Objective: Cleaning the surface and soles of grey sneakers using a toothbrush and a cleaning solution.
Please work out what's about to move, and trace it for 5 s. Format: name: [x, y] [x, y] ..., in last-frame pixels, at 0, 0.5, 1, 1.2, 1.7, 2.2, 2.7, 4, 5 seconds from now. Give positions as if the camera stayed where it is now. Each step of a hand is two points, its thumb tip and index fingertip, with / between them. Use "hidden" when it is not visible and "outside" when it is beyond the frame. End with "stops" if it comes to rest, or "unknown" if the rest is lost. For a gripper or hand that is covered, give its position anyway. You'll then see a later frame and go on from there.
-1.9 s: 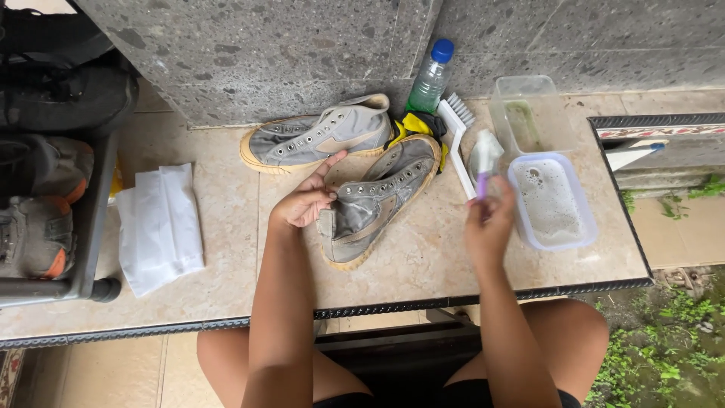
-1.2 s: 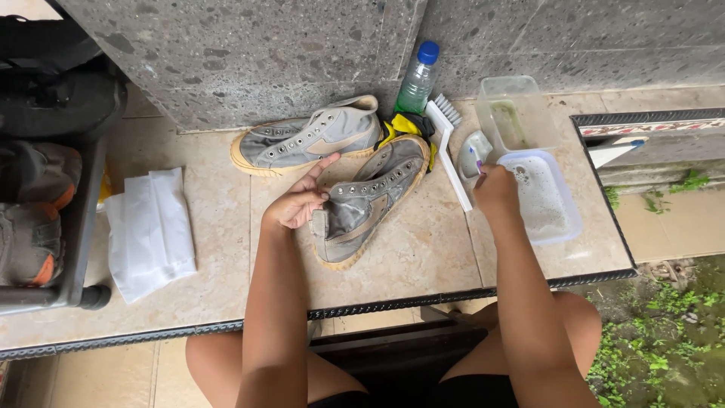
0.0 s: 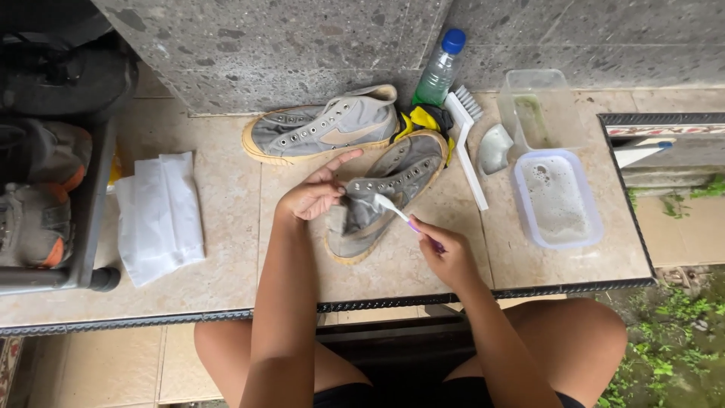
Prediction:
purple and white toothbrush: [409, 222] [397, 229] [392, 230] [405, 220] [402, 228] [380, 238] [498, 172] [406, 227] [387, 229]
left hand: [342, 190]/[357, 152] [346, 187]/[355, 146] [349, 189]/[363, 152] [346, 187]/[358, 152] [344, 187]/[357, 152] [342, 182]/[351, 145] [350, 194]/[367, 164] [353, 204]/[354, 203] [356, 210]/[362, 214]
right hand: [423, 240]/[412, 224] [418, 242]/[403, 227] [413, 241]/[395, 225] [427, 235]/[412, 219] [423, 242]/[409, 227] [397, 256]/[383, 240] [501, 184]/[495, 176] [412, 237]/[406, 231] [398, 232]/[397, 228]

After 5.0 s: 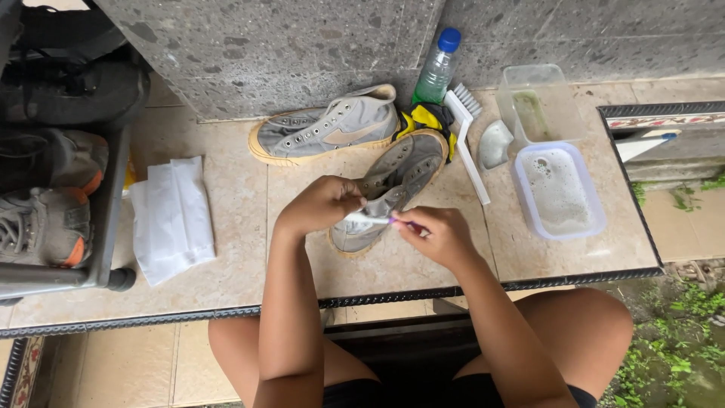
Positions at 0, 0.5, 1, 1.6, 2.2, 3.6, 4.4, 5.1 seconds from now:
grey high-top sneaker with tan sole: [390, 194] [389, 191] [388, 192] [390, 192] [389, 192] [386, 200] [383, 202] [379, 209]
purple and white toothbrush: [389, 221] [391, 223] [392, 226] [396, 216] [390, 219] [404, 206] [398, 221] [391, 215]
left hand: [358, 203]/[364, 207] [361, 199]/[363, 207] [359, 203]/[361, 210] [358, 202]/[362, 208] [357, 204]/[359, 213] [377, 201]/[376, 205] [378, 196]/[374, 206] [366, 195]/[369, 208]
right hand: [400, 224]/[398, 220] [401, 224]/[400, 219] [402, 227]/[404, 225] [404, 219]/[407, 217] [397, 225]/[399, 222] [406, 212]/[415, 210] [400, 228]/[406, 225] [399, 224]/[400, 219]

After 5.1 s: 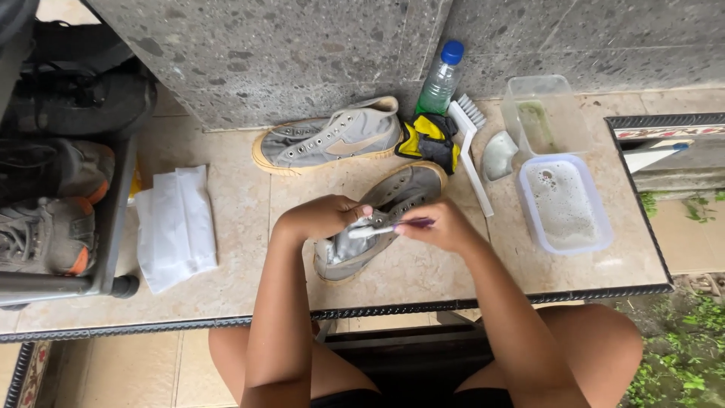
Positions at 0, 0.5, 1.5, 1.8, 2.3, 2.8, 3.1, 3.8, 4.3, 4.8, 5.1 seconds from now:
purple and white toothbrush: [393, 228] [407, 241] [392, 245] [384, 242] [375, 255] [380, 260] [397, 264] [384, 236] [391, 233] [452, 222] [413, 242]
left hand: [367, 208]/[371, 220] [345, 205]/[348, 225] [351, 208]/[349, 227] [347, 205]/[349, 222] [357, 212]/[354, 232] [354, 206]/[353, 225] [352, 203]/[353, 221] [353, 206]/[351, 226] [350, 207]/[353, 226] [338, 202]/[345, 218] [333, 199]/[348, 210]
right hand: [401, 237]/[402, 231] [411, 247]/[415, 243] [402, 261]/[392, 245] [396, 257]/[386, 243] [389, 271]/[378, 257] [395, 274]/[383, 264] [420, 266]/[401, 256] [395, 237]/[404, 223] [403, 231]/[414, 217] [454, 235]/[461, 211] [426, 254]/[417, 239]

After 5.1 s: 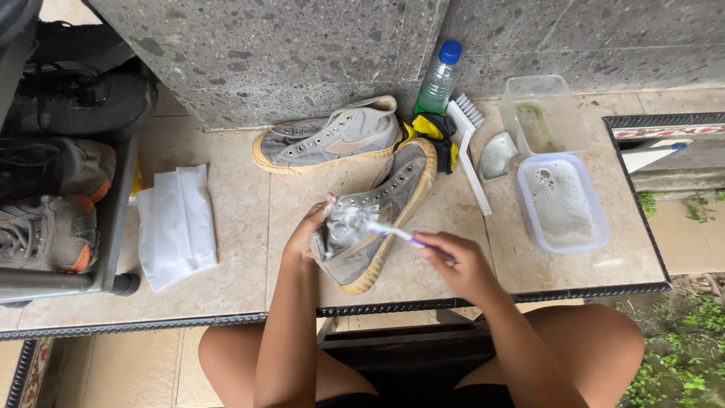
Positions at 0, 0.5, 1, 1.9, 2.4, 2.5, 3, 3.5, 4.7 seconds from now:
grey high-top sneaker with tan sole: [376, 218] [380, 218] [379, 219] [373, 216] [370, 215] [369, 214] [393, 220] [403, 220] [380, 230]
purple and white toothbrush: [411, 239] [386, 242] [430, 206] [412, 228] [443, 196] [425, 206] [419, 219] [445, 217] [427, 229]
left hand: [332, 197]/[347, 208] [330, 201]/[346, 212] [332, 196]/[348, 211] [328, 193]/[343, 197] [322, 189]/[344, 196] [323, 191]/[347, 199] [343, 195]/[372, 226] [426, 222]/[407, 232] [370, 207]/[375, 206]
right hand: [424, 251]/[415, 237] [401, 252]/[393, 244] [440, 221]/[437, 215] [428, 238]/[422, 235] [451, 209]/[446, 199] [436, 218]/[429, 208] [432, 233]/[421, 218] [455, 231]/[452, 222] [424, 228]/[442, 224]

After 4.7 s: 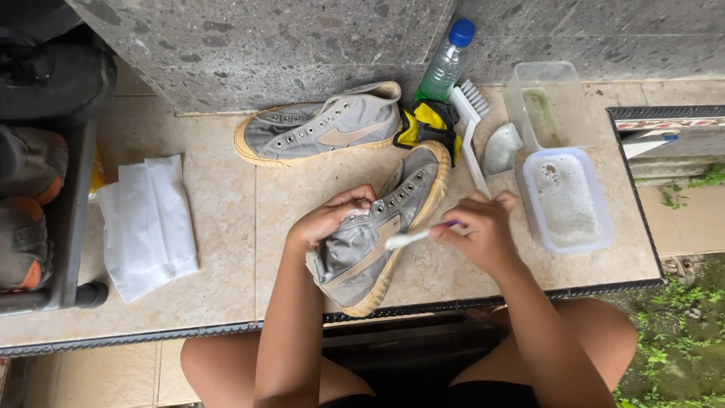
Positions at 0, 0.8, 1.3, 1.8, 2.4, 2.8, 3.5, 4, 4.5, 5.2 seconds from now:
grey high-top sneaker with tan sole: [379, 232] [374, 227] [374, 226] [371, 224] [377, 220] [378, 219] [377, 219] [376, 219] stops
purple and white toothbrush: [431, 231] [425, 227] [422, 226] [520, 164] [525, 164] [520, 160] [540, 160] [444, 219] [431, 218] [421, 216]
left hand: [369, 206]/[374, 206] [358, 202]/[366, 198] [358, 200]/[366, 197] [355, 198]/[359, 197] [357, 197]/[360, 195] [356, 194]/[359, 193] [358, 197]/[360, 195] [353, 197]/[359, 193] stops
right hand: [428, 231]/[447, 225] [422, 226]/[441, 222] [422, 224]/[442, 218] [506, 207]/[521, 174] [529, 182]/[528, 162] [534, 170]/[530, 165] [555, 161]/[547, 171] [467, 236]/[448, 214] [447, 222]/[438, 216] [434, 222]/[427, 217]

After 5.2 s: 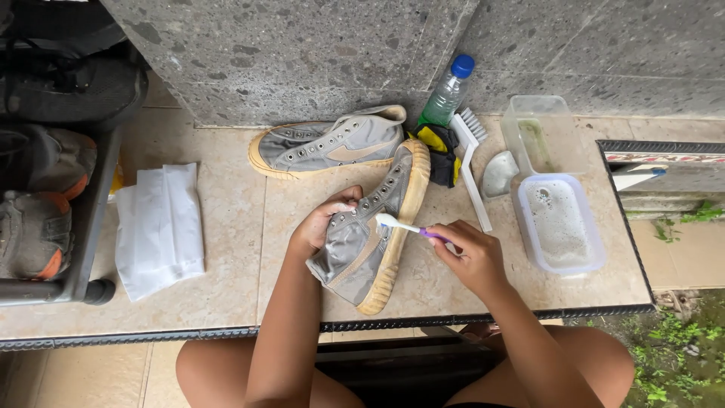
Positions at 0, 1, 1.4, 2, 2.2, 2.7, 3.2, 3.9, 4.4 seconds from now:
grey high-top sneaker with tan sole: [375, 229] [381, 232] [379, 232] [380, 233] [378, 233] [376, 232] [377, 229] [385, 231] [391, 228]
purple and white toothbrush: [421, 231] [433, 231] [418, 247] [422, 232] [439, 206] [399, 266] [411, 232] [387, 244] [400, 242]
left hand: [356, 208]/[361, 204] [366, 216]/[371, 214] [362, 218]/[368, 214] [363, 218]/[364, 217] [363, 215]/[363, 214] [356, 211]/[358, 211] [351, 210]/[361, 206] [292, 191]/[381, 183] [344, 218]/[361, 213]
right hand: [434, 238]/[428, 232] [443, 240]/[440, 233] [432, 253]/[428, 249] [434, 236]/[437, 242] [450, 216]/[453, 217] [414, 265]/[420, 272] [432, 238]/[432, 243] [403, 245]/[406, 251] [415, 248]/[411, 244]

